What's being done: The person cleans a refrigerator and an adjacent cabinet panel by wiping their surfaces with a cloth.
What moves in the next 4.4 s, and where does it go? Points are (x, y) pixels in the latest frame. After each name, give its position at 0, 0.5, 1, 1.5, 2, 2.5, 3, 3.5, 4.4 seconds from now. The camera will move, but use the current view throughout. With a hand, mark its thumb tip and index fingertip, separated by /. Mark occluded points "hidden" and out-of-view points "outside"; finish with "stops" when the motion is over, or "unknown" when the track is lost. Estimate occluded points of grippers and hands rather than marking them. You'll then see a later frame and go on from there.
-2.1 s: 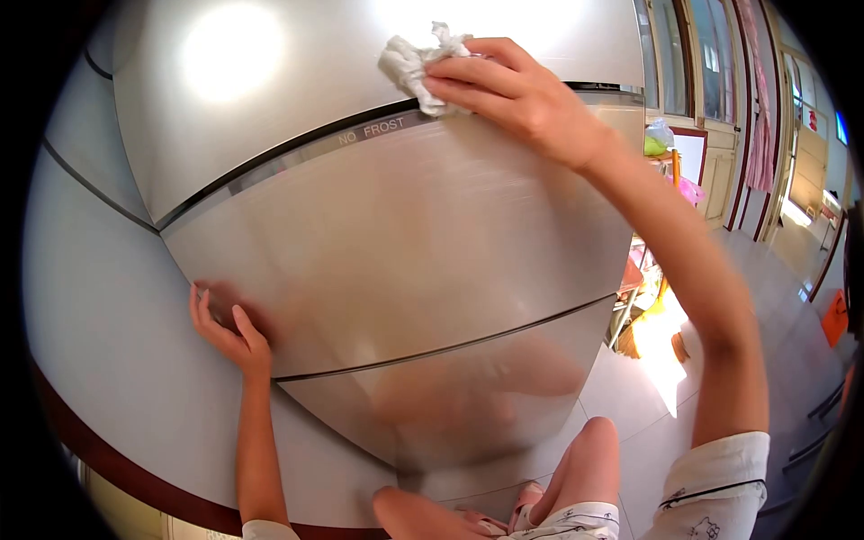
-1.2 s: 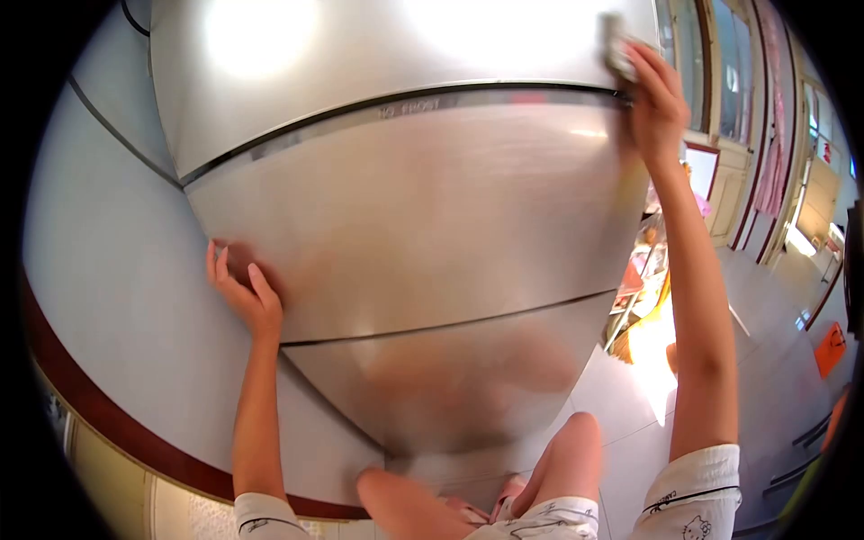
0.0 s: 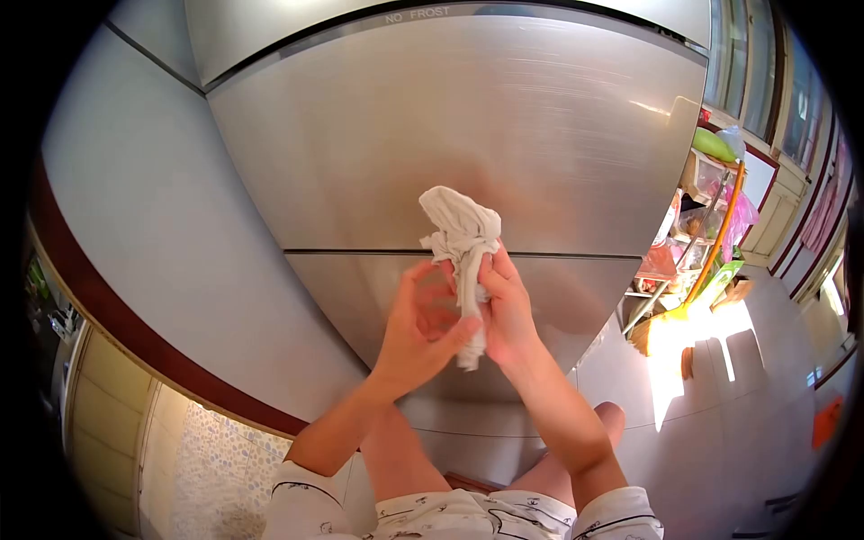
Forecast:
white cleaning cloth: (462, 250) (391, 201) (337, 179) (515, 89) (218, 47) (227, 28) hidden hidden outside
left hand: (454, 304)/(439, 263) (372, 210)/(362, 174) (341, 190)/(326, 170) (542, 98)/(535, 80) (239, 26)/(218, 46) (239, 35)/(226, 23) unknown
right hand: (481, 250)/(467, 223) (405, 218)/(395, 203) (368, 195)/(362, 159) (612, 28)/(601, 10) outside outside outside outside outside

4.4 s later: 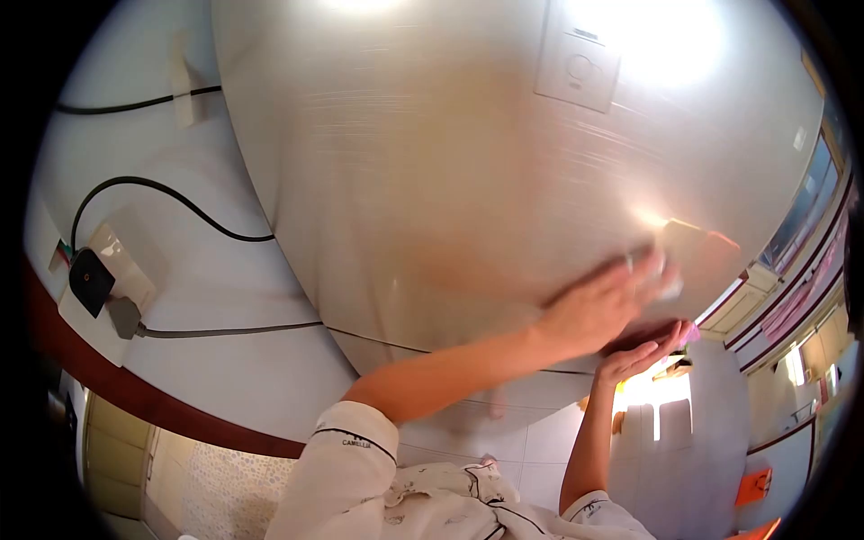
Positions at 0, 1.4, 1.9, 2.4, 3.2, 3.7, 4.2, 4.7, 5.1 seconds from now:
white cleaning cloth: (659, 277) (669, 317) (630, 287) (729, 268) (611, 369) (633, 369) (381, 280) (588, 334) (489, 341)
left hand: (625, 307)/(655, 275) (650, 330)/(684, 322) (608, 314)/(646, 303) (700, 292)/(731, 285) (586, 382)/(617, 375) (605, 380)/(628, 372) (409, 304)/(402, 281) (564, 358)/(577, 346) (466, 374)/(477, 359)
right hand: (657, 343)/(680, 323) (672, 349)/(661, 330) (668, 349)/(658, 331) (691, 358)/(668, 324) (675, 387)/(654, 362) (655, 414)/(634, 395) (636, 422)/(616, 407) (556, 396)/(569, 369) (467, 375)/(473, 355)

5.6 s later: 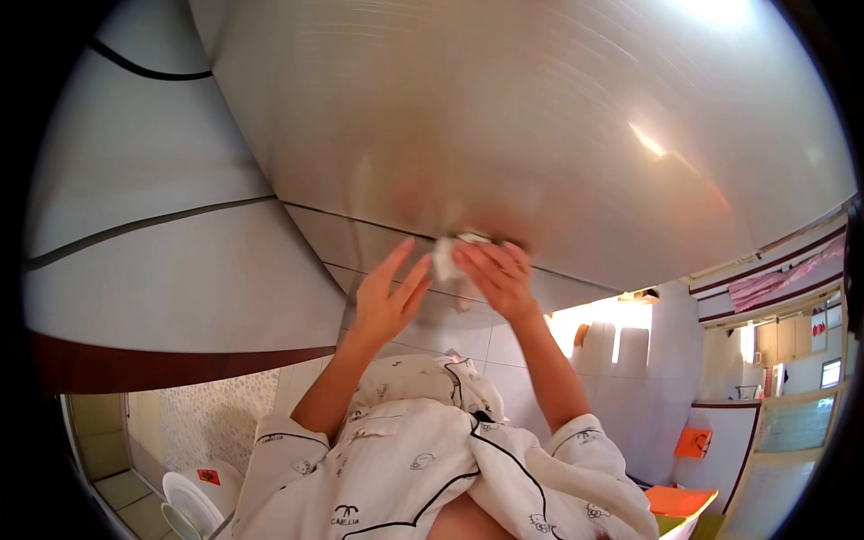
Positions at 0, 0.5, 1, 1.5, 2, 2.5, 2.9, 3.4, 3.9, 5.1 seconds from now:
white cleaning cloth: (456, 256) (492, 269) (478, 269) (610, 297) (610, 297) (610, 298) (611, 297) (610, 298) (610, 298) (588, 294)
left hand: (422, 278)/(424, 254) (407, 302)/(406, 276) (454, 297)/(455, 287) (526, 269)/(517, 270) (531, 270)/(523, 269) (534, 269)/(525, 271) (541, 273)/(533, 275) (540, 270)/(533, 274) (547, 274)/(540, 276) (537, 273)/(531, 272)
right hand: (474, 265)/(459, 250) (518, 275)/(510, 269) (503, 273)/(496, 264) (609, 303)/(619, 295) (606, 301)/(618, 294) (609, 301)/(618, 295) (607, 302)/(618, 295) (607, 302)/(618, 295) (609, 300)/(617, 295) (586, 298)/(598, 292)

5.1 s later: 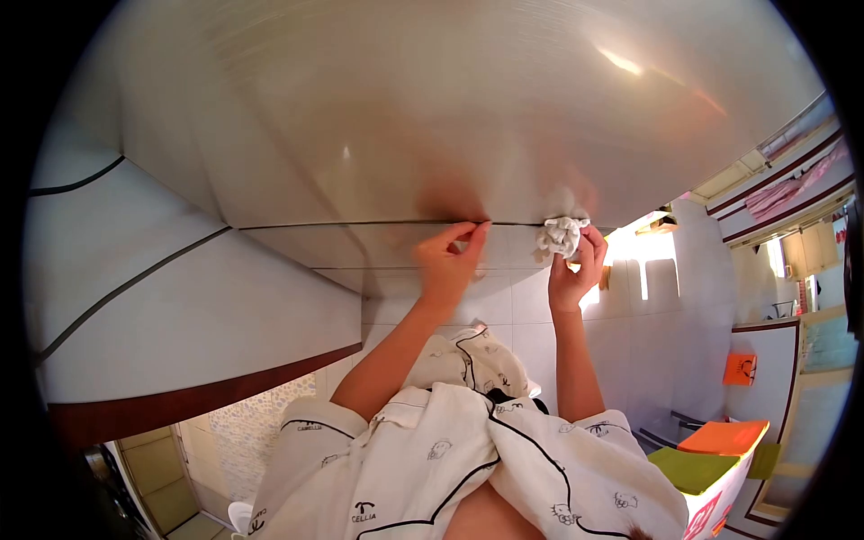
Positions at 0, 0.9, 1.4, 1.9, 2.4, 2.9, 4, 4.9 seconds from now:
white cleaning cloth: (560, 236) (349, 206) (419, 205) (409, 196) (412, 205) (484, 226) (480, 231) (351, 236)
left hand: (487, 227)/(482, 228) (341, 264)/(354, 258) (349, 275)/(360, 269) (379, 263)/(389, 257) (379, 268)/(389, 264) (434, 179)/(448, 197) (433, 183)/(449, 200) (304, 267)/(314, 263)
right hand: (561, 241)/(569, 232) (392, 214)/(369, 191) (426, 221)/(422, 214) (427, 212)/(412, 199) (431, 214)/(412, 199) (487, 238)/(474, 224) (486, 245)/(475, 221) (360, 246)/(344, 234)

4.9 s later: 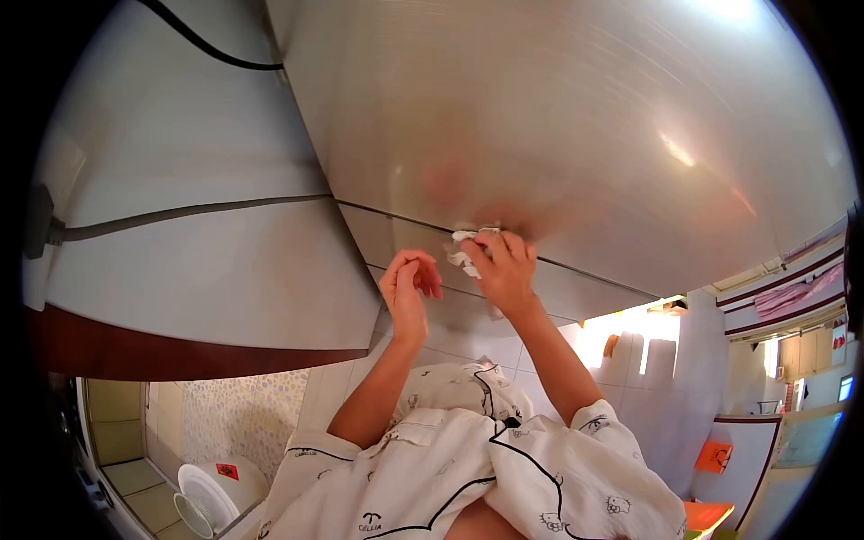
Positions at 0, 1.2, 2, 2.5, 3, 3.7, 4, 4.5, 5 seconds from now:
white cleaning cloth: (470, 248) (293, 106) outside (341, 0) (356, 180) (373, 204) (358, 186) (357, 208) (318, 192)
left hand: (415, 263)/(428, 262) (380, 260)/(383, 261) (366, 261)/(369, 258) (346, 280)/(348, 271) (373, 282)/(374, 278) (363, 285)/(366, 284) (363, 279)/(369, 278) (351, 282)/(357, 279) (350, 284)/(355, 285)
right hand: (473, 260)/(467, 244) (309, 140)/(297, 130) (345, 8)/outside (336, 42)/(314, 23) (367, 205)/(361, 195) (373, 226)/(354, 213) (359, 209)/(346, 196) (350, 229)/(339, 217) (328, 214)/(319, 199)

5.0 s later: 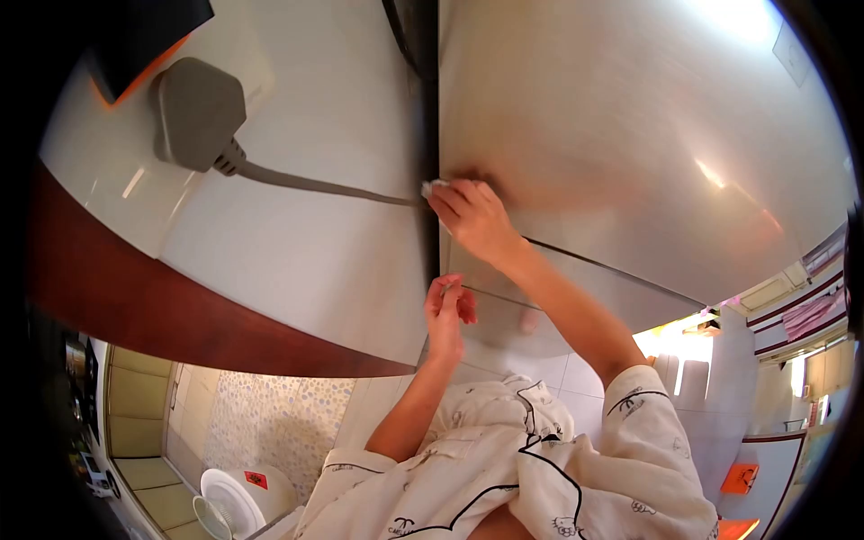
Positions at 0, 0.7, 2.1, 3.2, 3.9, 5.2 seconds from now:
white cleaning cloth: (439, 190) (479, 203) (549, 165) (452, 208) (461, 182) (506, 244)
left hand: (456, 279)/(459, 282) (462, 245)/(470, 248) (491, 193)/(499, 208) (440, 254)/(456, 255) (448, 256)/(459, 259) (497, 247)/(499, 228)
right hand: (446, 212)/(440, 197) (487, 210)/(477, 197) (551, 175)/(546, 158) (459, 221)/(455, 215) (468, 187)/(460, 175) (519, 243)/(521, 213)

